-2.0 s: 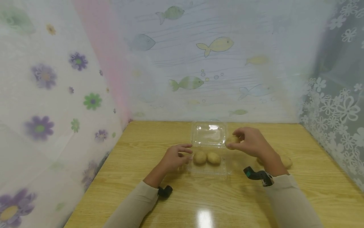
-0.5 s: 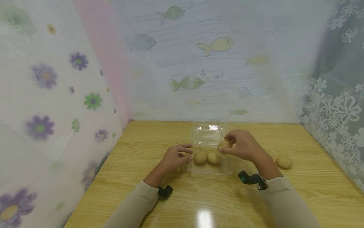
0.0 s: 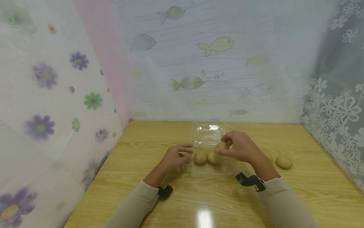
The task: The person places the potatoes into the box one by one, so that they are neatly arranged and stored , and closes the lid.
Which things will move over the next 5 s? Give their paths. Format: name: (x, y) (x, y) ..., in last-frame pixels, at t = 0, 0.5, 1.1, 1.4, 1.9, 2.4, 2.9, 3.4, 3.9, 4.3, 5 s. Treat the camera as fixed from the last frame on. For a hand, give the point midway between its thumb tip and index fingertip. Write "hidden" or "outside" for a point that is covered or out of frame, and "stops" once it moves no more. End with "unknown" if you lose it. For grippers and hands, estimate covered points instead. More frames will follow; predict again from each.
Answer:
yellow potato: (221, 148) (218, 150) (215, 153) (213, 155) (209, 157) (205, 160) (204, 162) (203, 164) (202, 164) stops
right hand: (217, 147) (215, 150) (210, 153) (209, 155) (205, 157) (203, 160) (201, 162) (200, 164) (202, 166) (200, 167) (198, 168)

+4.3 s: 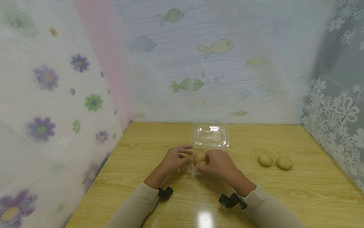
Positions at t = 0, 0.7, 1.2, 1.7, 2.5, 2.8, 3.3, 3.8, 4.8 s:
right hand: (200, 168) (198, 169) (198, 169) (197, 168) (200, 161) (206, 156) (217, 153) (229, 152) (252, 151)

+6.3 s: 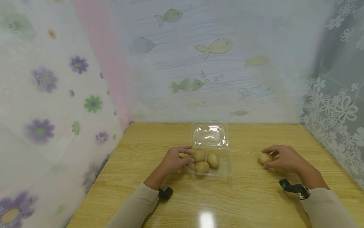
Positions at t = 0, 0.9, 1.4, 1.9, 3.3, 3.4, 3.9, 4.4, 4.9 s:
yellow potato: (265, 159) (265, 158) (265, 158) (264, 157) (256, 151) (255, 151) (253, 150) (249, 149) (244, 148)
right hand: (260, 159) (260, 159) (260, 159) (259, 158) (252, 152) (251, 152) (248, 151) (245, 150) (239, 149)

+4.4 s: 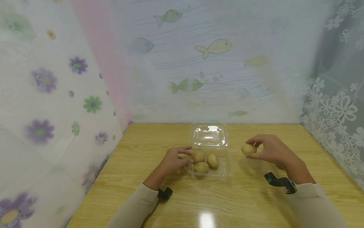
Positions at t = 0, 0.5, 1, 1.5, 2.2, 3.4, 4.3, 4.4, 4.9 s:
yellow potato: (249, 149) (243, 148) (240, 148) (236, 148) (232, 150) (227, 154) (225, 155) stops
right hand: (244, 150) (238, 149) (235, 149) (231, 149) (227, 152) (221, 155) (219, 158) stops

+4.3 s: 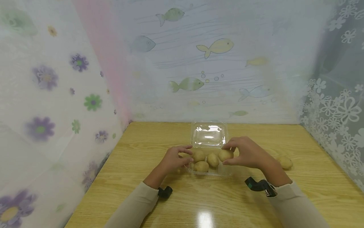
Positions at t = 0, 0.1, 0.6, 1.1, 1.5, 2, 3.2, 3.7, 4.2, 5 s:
yellow potato: (226, 155) (226, 155) (225, 156) (223, 158) (222, 160) (220, 162) (216, 168) stops
right hand: (220, 157) (220, 157) (219, 158) (218, 160) (217, 161) (216, 164) (212, 169) (211, 169) (216, 169) (216, 172)

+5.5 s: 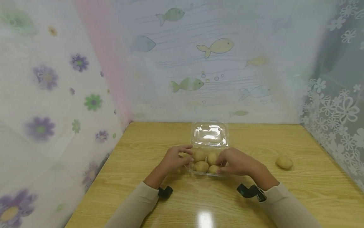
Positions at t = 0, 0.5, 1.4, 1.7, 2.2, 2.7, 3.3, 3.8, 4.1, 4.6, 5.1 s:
left hand: (192, 158) (192, 158) (193, 157) (192, 155) (191, 152) (192, 150) (192, 151) stops
right hand: (215, 171) (216, 170) (221, 165) (227, 162) (240, 154) (259, 150) (277, 154) (282, 160) stops

